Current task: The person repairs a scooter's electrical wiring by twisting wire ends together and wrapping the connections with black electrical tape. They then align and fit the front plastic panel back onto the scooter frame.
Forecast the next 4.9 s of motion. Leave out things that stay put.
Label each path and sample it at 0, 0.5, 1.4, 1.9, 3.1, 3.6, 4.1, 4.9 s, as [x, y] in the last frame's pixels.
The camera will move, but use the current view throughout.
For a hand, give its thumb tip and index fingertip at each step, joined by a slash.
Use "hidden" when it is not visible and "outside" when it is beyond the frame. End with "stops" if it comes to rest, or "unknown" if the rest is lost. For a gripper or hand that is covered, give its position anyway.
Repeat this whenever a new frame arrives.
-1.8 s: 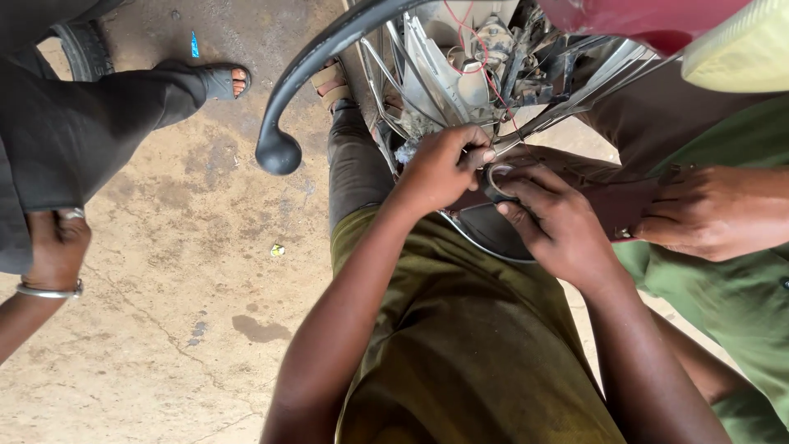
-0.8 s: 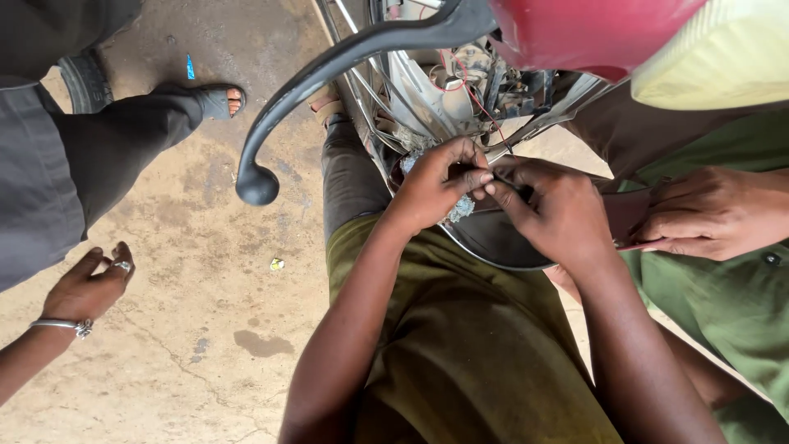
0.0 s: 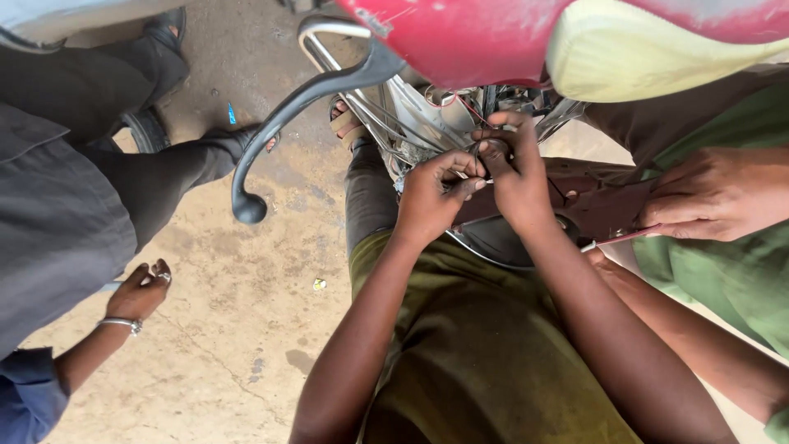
black electrical tape roll: [496, 150] [479, 188] [468, 185] [487, 192] [472, 174] [468, 189] [472, 202] [469, 210]
thin electrical wire: [487, 181] [475, 155] [471, 169] [479, 163] [490, 146] [481, 167] [474, 175] [492, 191]
left hand: [480, 183]/[475, 171] [490, 212]/[488, 183] [472, 180]/[473, 173] [480, 171]/[477, 163] [468, 174]/[482, 162] [470, 168]/[466, 163] [468, 182]/[460, 176] [483, 193]/[483, 186]
right hand: [490, 146]/[499, 115] [498, 148]/[486, 144] [460, 205]/[471, 184] [478, 202]/[472, 203] [486, 146]/[488, 182] [466, 199]/[464, 198] [470, 214]/[464, 208] [460, 220]/[463, 221]

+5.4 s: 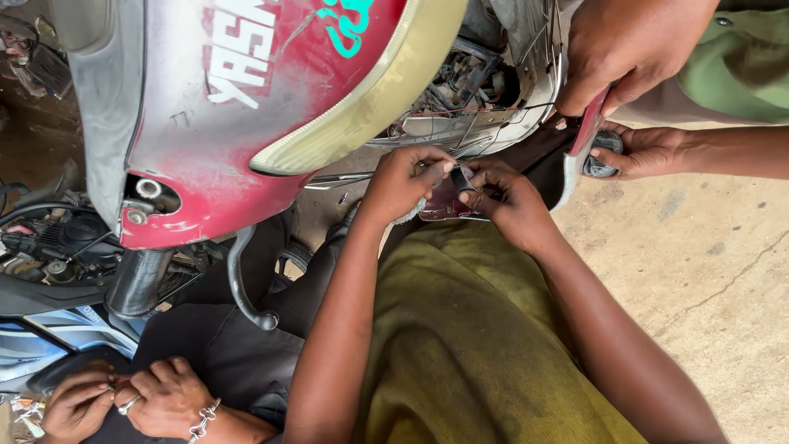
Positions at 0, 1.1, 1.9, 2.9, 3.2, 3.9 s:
black electrical tape roll: [462, 180] [461, 189] [473, 192] [470, 313] [482, 202] [476, 182]
thin electrical wire: [459, 157] [453, 156] [461, 149] [453, 149] [445, 169] [445, 171]
left hand: [450, 169]/[454, 164] [443, 180]/[444, 173] [456, 188]/[450, 172] [463, 175]/[460, 165] [440, 178]/[442, 166] [439, 171]/[437, 163]
right hand: [463, 199]/[468, 194] [443, 206]/[465, 164] [459, 210]/[467, 185] [469, 293]/[451, 267] [479, 215]/[467, 193] [451, 182]/[452, 181]

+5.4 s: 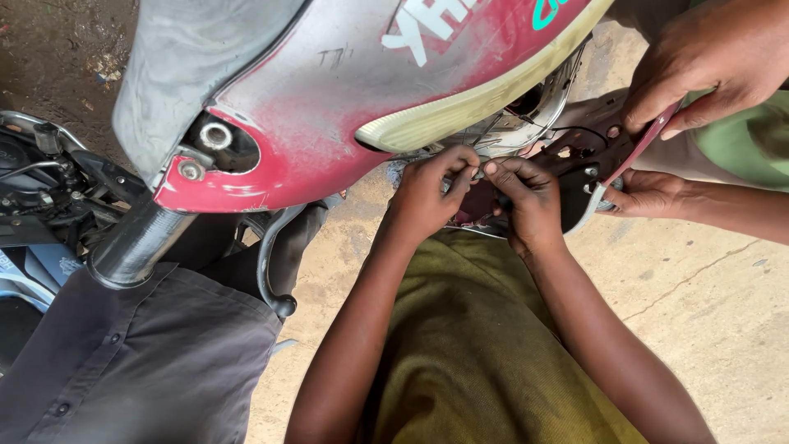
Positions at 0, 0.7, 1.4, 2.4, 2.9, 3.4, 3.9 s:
thin electrical wire: [481, 166] [471, 154] [471, 136] [492, 159] stops
left hand: [469, 172]/[473, 158] [471, 168]/[460, 158] [459, 156]/[454, 146] [391, 217]/[390, 208] [366, 203]/[363, 195] stops
right hand: [494, 166]/[491, 171] [486, 229]/[492, 177] unknown

